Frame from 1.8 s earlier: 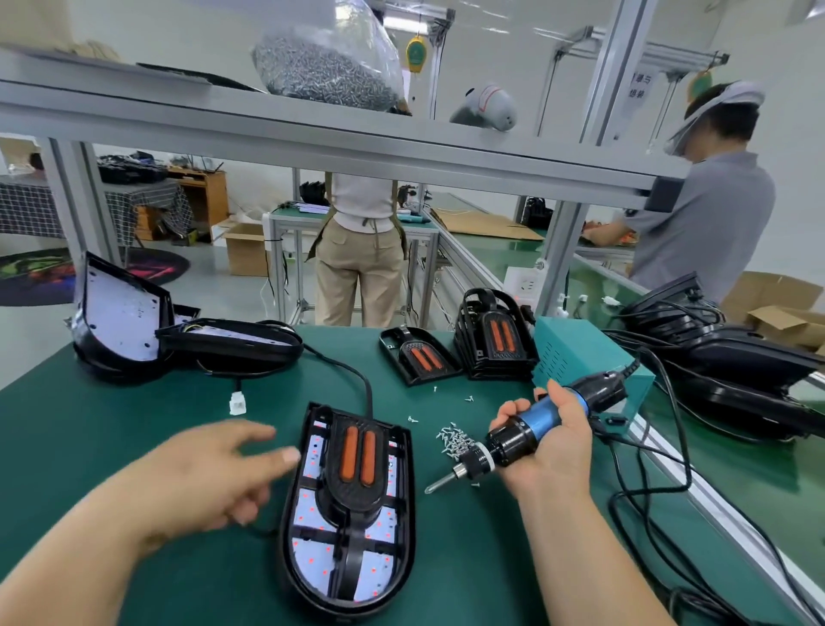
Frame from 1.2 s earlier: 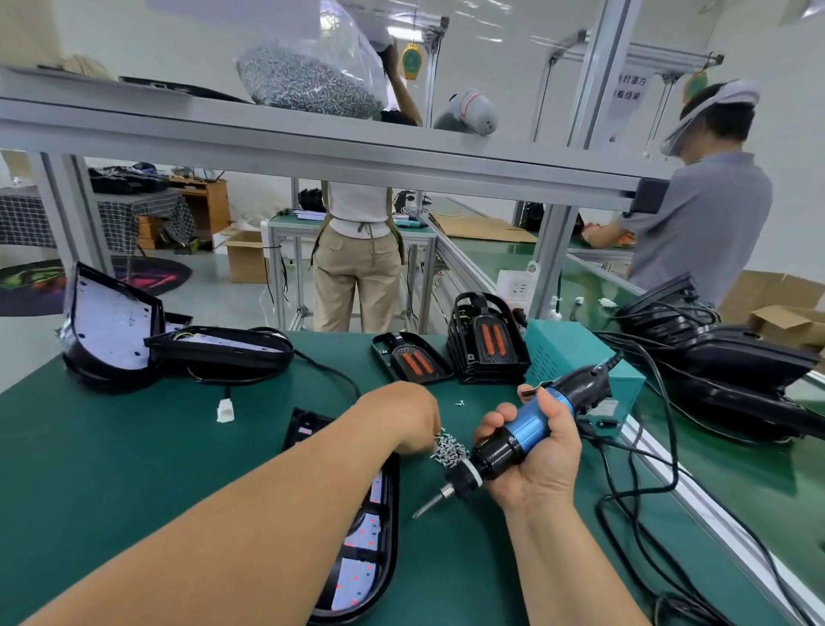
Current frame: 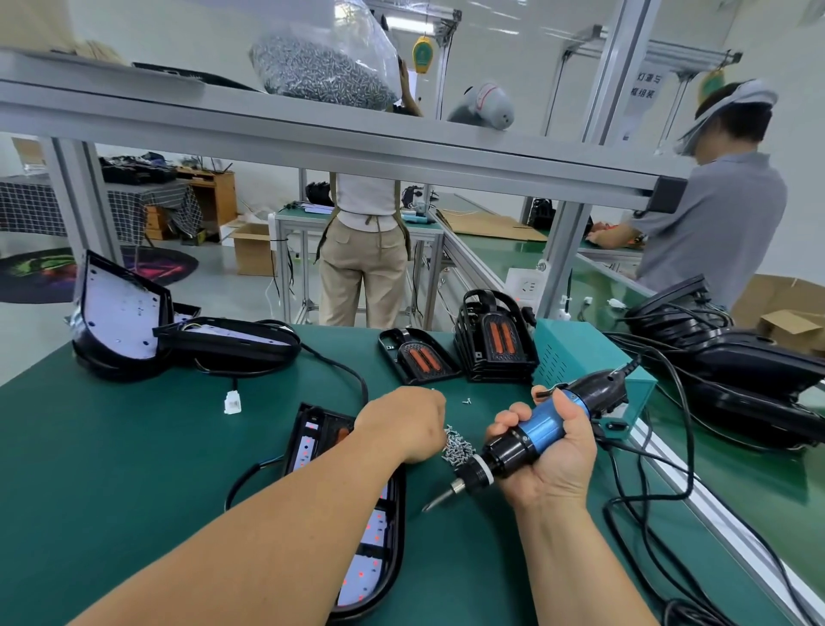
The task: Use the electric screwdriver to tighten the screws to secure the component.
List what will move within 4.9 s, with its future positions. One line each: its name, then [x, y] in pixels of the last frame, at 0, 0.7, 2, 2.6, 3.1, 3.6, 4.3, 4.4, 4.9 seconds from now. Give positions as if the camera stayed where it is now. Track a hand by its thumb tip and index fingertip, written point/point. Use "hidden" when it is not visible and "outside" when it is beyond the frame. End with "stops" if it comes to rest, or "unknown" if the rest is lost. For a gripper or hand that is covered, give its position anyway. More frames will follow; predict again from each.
blue and black electric screwdriver: [539, 430] [547, 428] [552, 423] [554, 421] [547, 410] [584, 396] [576, 393] [574, 393] [529, 397]
black lamp assembly with orange strips: [358, 514] [358, 514] [358, 514] [358, 514] [341, 506] [362, 491] [366, 493] [366, 493] [357, 494]
small silver screw: hidden hidden [421, 452] [412, 449] [406, 447] [422, 420] [420, 428] [420, 429] [402, 440]
left hand: [432, 427]/[438, 431] [440, 392]/[430, 421] [415, 427]/[412, 472] [436, 425]/[421, 425] [364, 465]/[342, 468] [372, 478]/[347, 399] [377, 475]/[351, 395] [378, 475]/[351, 395] [356, 476]/[344, 426]
right hand: [543, 390]/[535, 395] [562, 386]/[551, 395] [571, 381]/[555, 394] [568, 381]/[556, 396] [563, 372]/[552, 382] [590, 357]/[587, 362] [578, 357]/[590, 351] [576, 356]/[588, 349] [528, 359]/[547, 355]

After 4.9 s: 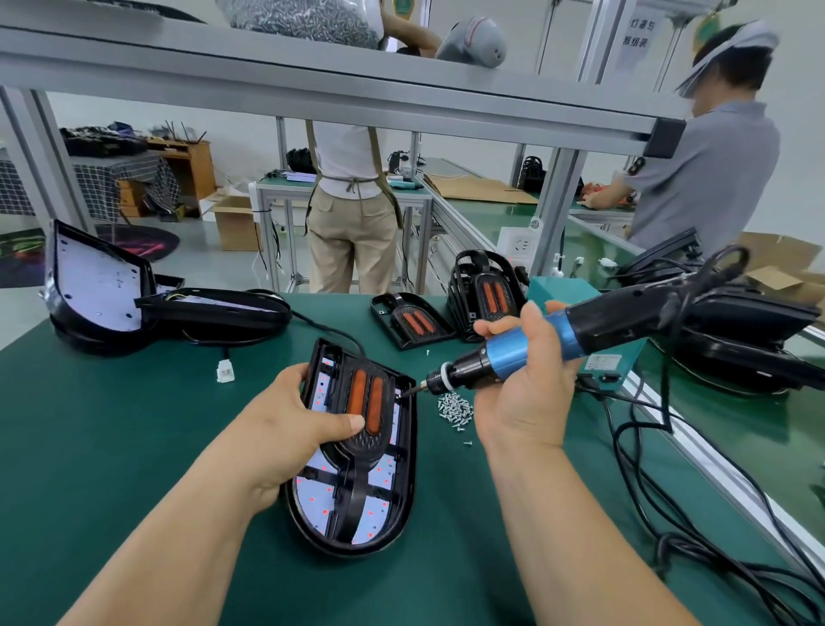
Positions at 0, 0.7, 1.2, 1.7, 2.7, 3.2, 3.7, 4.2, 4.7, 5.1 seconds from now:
blue and black electric screwdriver: [526, 347] [474, 305] [482, 318] [485, 322] [485, 322] [488, 326] [492, 328] [556, 388] [590, 404] [606, 409]
black lamp assembly with orange strips: [357, 449] [347, 450] [345, 451] [343, 451] [341, 451] [342, 451] [341, 451] [340, 436] [381, 444] [381, 444]
left hand: [355, 434]/[341, 387] [348, 435]/[352, 414] [348, 434]/[350, 413] [348, 434]/[352, 413] [347, 433]/[351, 412] [348, 434]/[352, 412] [348, 433]/[351, 413] [355, 409]/[356, 401] [397, 394]/[395, 391] [460, 425]/[461, 422]
right hand: [525, 309]/[543, 305] [435, 283]/[460, 278] [445, 294]/[470, 292] [454, 293]/[480, 289] [456, 293]/[481, 296] [461, 295]/[483, 298] [468, 294]/[490, 298] [565, 343]/[555, 362] [598, 361]/[584, 376] [614, 369]/[597, 385]

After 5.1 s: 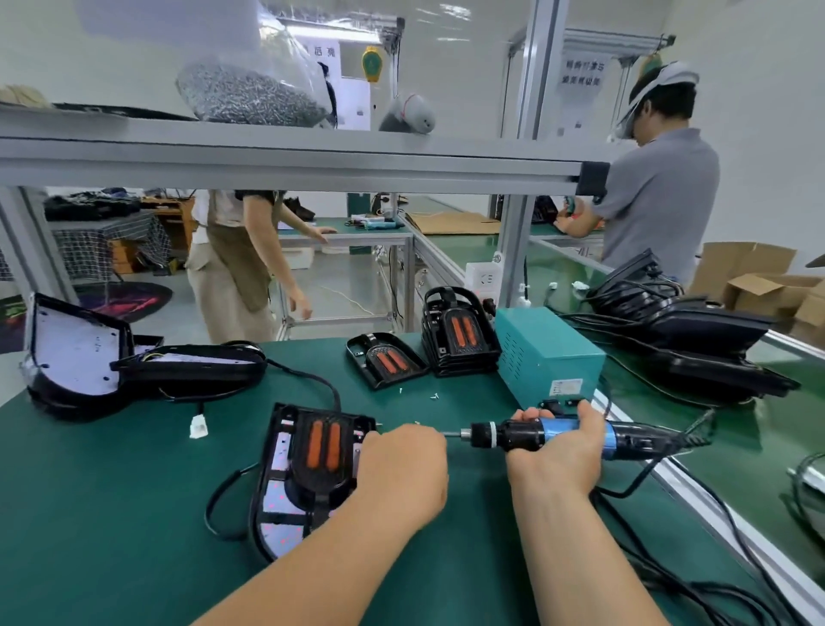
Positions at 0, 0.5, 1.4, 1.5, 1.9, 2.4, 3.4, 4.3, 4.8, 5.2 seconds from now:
blue and black electric screwdriver: [567, 435] [566, 431] [528, 408] [529, 408] [527, 407] [527, 404] [418, 410] [367, 378] [414, 401] [436, 396]
black lamp assembly with orange strips: [313, 484] [313, 484] [313, 484] [313, 484] [313, 484] [313, 484] [292, 497] [302, 494] [298, 488] [298, 483]
small silver screw: hidden hidden [382, 433] [381, 434] [380, 438] [382, 441] [284, 503] [265, 514] [280, 501] [294, 497]
left hand: [428, 462]/[431, 459] [405, 423]/[411, 434] [375, 432]/[379, 404] [374, 432]/[375, 405] [374, 433]/[371, 407] [374, 437]/[374, 416] [272, 434]/[301, 474] [271, 438]/[280, 422] [302, 453]/[317, 418] [311, 512]/[306, 394]
right hand: [570, 395]/[558, 412] [572, 390]/[555, 404] [539, 365]/[529, 381] [538, 365]/[528, 381] [538, 364]/[524, 382] [540, 361]/[526, 385] [409, 368]/[416, 372] [342, 350]/[359, 343] [395, 360]/[412, 358] [422, 355]/[431, 355]

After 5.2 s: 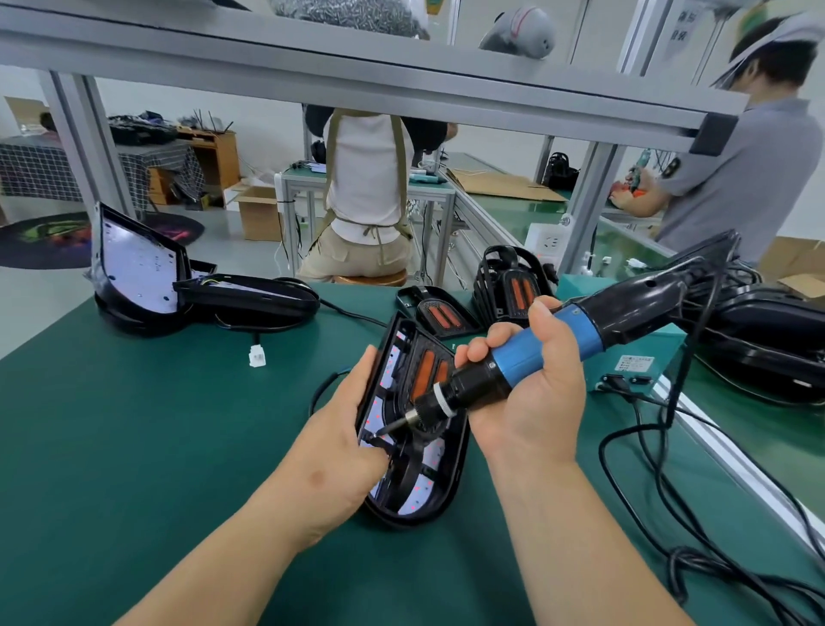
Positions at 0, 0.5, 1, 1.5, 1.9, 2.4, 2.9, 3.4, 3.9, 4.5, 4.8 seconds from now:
blue and black electric screwdriver: [531, 352] [534, 351] [520, 351] [527, 350] [513, 360] [501, 359] [499, 351] [498, 350] [520, 349] [508, 350] [508, 349]
black lamp assembly with orange strips: [412, 421] [411, 407] [398, 412] [402, 410] [398, 423] [396, 424] [408, 420] stops
left hand: [384, 452]/[384, 335] [373, 430]/[373, 327] [372, 425]/[351, 332] [389, 458]/[370, 340] [363, 476]/[377, 364] [396, 490]/[404, 387] [420, 498]/[396, 371] [417, 499]/[384, 363] [421, 496]/[389, 359] [420, 497]/[381, 357] [420, 497]/[394, 360]
right hand: [522, 307]/[530, 309] [525, 308]/[535, 304] [507, 304]/[521, 301] [513, 304]/[524, 311] [504, 315]/[514, 322] [486, 316]/[503, 316] [475, 307]/[500, 297] [471, 304]/[496, 296] [504, 306]/[519, 310] [489, 305]/[507, 305] [489, 304]/[506, 307]

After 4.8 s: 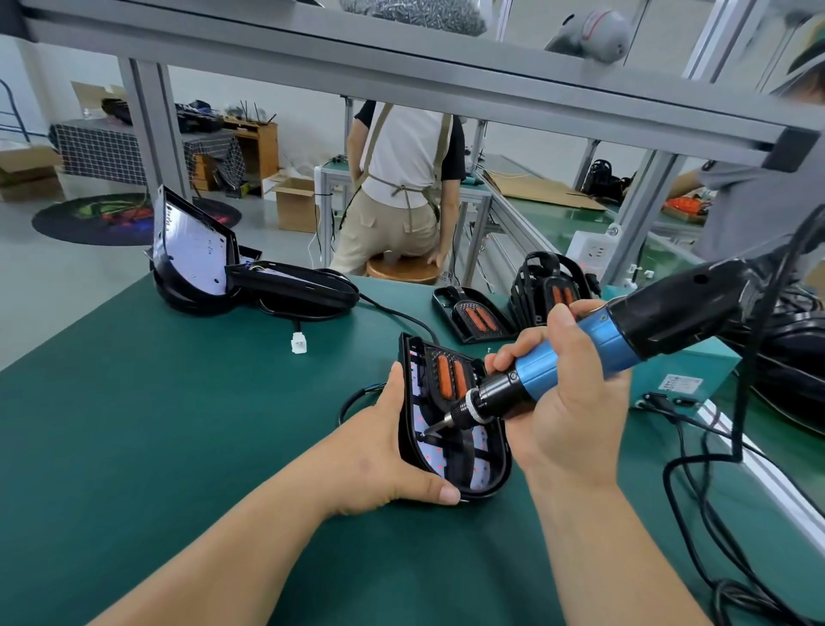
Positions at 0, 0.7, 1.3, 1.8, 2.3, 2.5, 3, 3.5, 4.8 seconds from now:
blue and black electric screwdriver: [562, 358] [572, 361] [578, 363] [579, 362] [581, 361] [580, 361] [581, 361] [580, 360] [575, 383]
black lamp assembly with orange strips: [451, 418] [453, 418] [452, 419] [452, 418] [453, 419] [453, 419] [453, 419] [452, 419] [427, 407]
left hand: [456, 497]/[435, 358] [456, 496]/[435, 358] [456, 498]/[431, 360] [455, 498]/[432, 361] [453, 497]/[434, 361] [455, 497]/[432, 358] [455, 497]/[428, 357] [454, 498]/[431, 360] [431, 454]/[417, 354]
right hand: [546, 310]/[562, 314] [555, 309]/[568, 320] [559, 308]/[571, 324] [560, 310]/[569, 324] [561, 311]/[573, 322] [559, 308]/[570, 324] [562, 309]/[571, 328] [559, 310]/[568, 319] [549, 353]/[552, 366]

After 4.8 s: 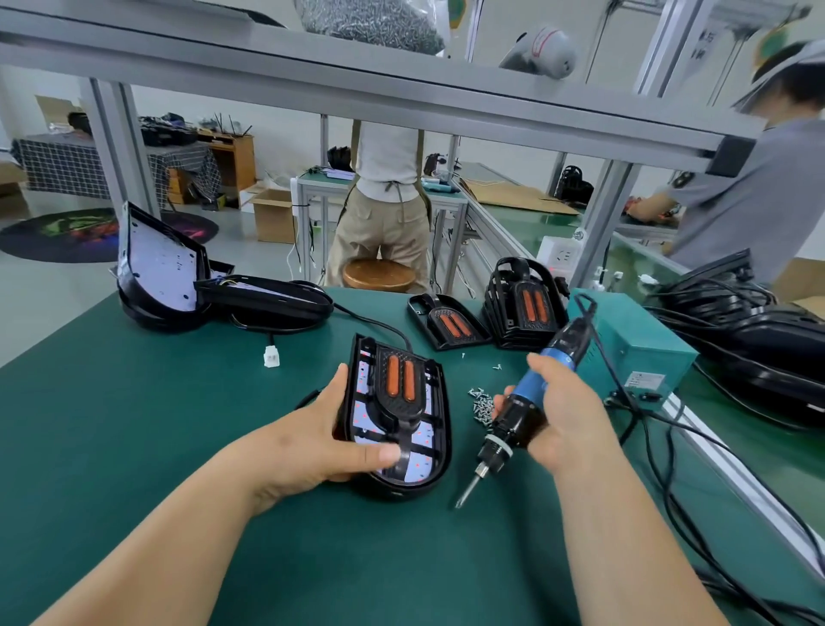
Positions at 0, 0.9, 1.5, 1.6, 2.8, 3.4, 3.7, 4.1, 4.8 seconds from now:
blue and black electric screwdriver: [535, 385] [549, 417] [560, 407] stops
black lamp assembly with orange strips: [397, 416] [397, 417] [394, 428] [397, 440] [390, 420] [368, 416] [374, 441] [390, 460] [357, 380]
left hand: [400, 461]/[388, 363] [361, 417]/[377, 415] [358, 427]/[401, 389] [360, 432]/[405, 397] [360, 432]/[394, 387] [320, 419]/[362, 351] [313, 418]/[376, 356] [387, 422]/[394, 372] [325, 365]/[340, 350]
right hand: [518, 356]/[522, 369] [549, 395]/[569, 419] [491, 343]/[465, 360] [467, 365]/[448, 373] [441, 400]/[432, 405] [477, 334]/[456, 348] [463, 368]/[492, 387] [486, 356]/[500, 363] [413, 363]/[373, 365]

